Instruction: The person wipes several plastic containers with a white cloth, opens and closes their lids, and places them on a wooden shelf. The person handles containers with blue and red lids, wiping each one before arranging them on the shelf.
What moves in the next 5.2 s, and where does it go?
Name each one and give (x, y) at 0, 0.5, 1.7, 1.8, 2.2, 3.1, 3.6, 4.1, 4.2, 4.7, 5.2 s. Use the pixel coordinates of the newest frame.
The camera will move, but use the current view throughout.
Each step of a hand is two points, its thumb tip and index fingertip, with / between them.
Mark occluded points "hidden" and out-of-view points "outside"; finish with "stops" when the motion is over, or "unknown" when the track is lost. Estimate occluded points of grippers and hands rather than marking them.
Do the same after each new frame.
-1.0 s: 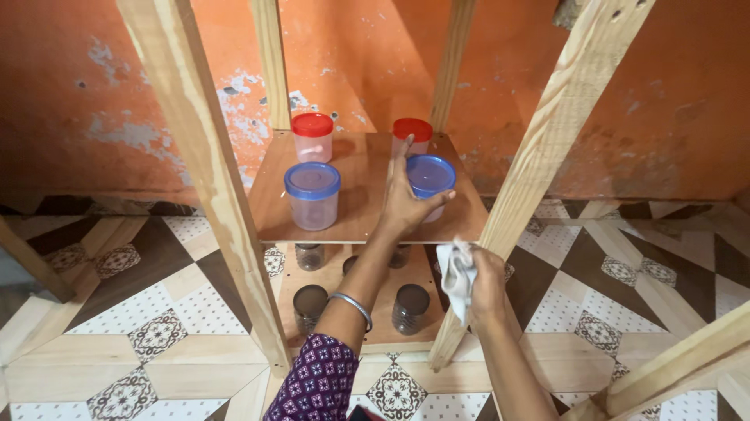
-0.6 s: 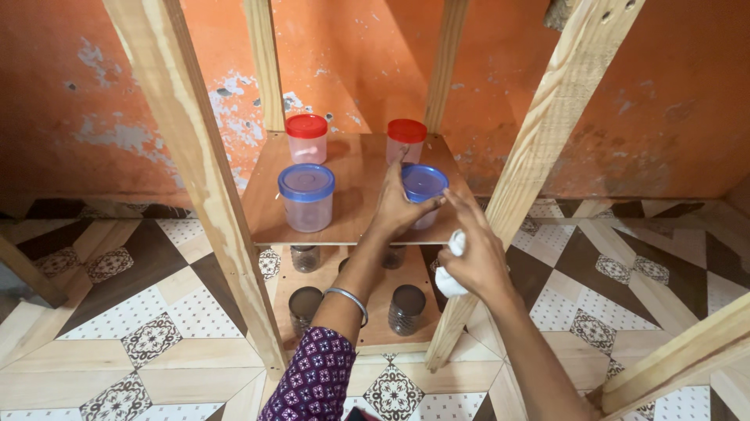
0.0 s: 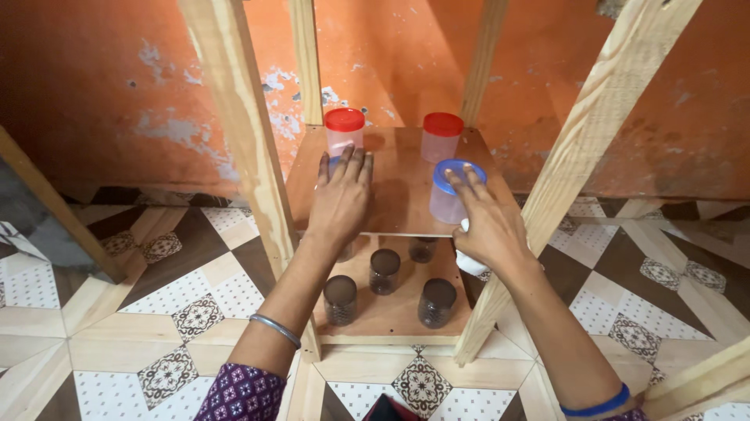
clear plastic container with blue lid: (341, 187) (341, 187) (341, 187) (341, 187) (340, 183) (391, 209) (409, 208) (356, 187) (355, 182) stops
white cloth: (471, 257) (473, 258) (488, 263) (486, 264) (490, 258) (413, 195) (457, 197) (424, 377) (423, 402) stops
left hand: (365, 187)/(366, 154) (345, 191)/(346, 165) (340, 198)/(344, 169) (339, 197)/(345, 169) (353, 196)/(343, 157) (408, 235)/(349, 156) (429, 246)/(376, 162) (376, 199)/(342, 160) (373, 197)/(342, 158) (361, 186)/(357, 155) (354, 186)/(356, 159)
right hand: (461, 231)/(453, 170) (466, 228)/(458, 173) (478, 233)/(476, 175) (477, 231)/(475, 176) (479, 226)/(478, 170) (403, 165)/(416, 166) (454, 163)/(432, 166) (425, 364)/(429, 352) (424, 383)/(429, 367) (447, 199)/(463, 156) (441, 198)/(453, 166)

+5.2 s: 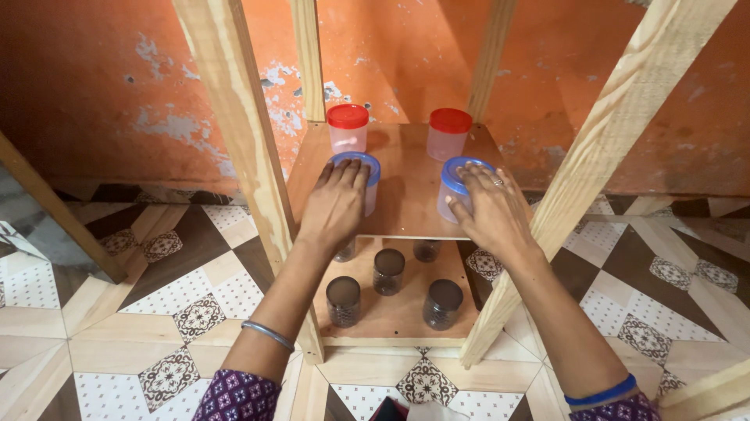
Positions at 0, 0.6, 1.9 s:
left hand: (361, 188)/(363, 160) (391, 195)/(366, 160) (375, 203)/(361, 161)
right hand: (452, 201)/(464, 167) (433, 199)/(457, 160) (439, 205)/(456, 160)

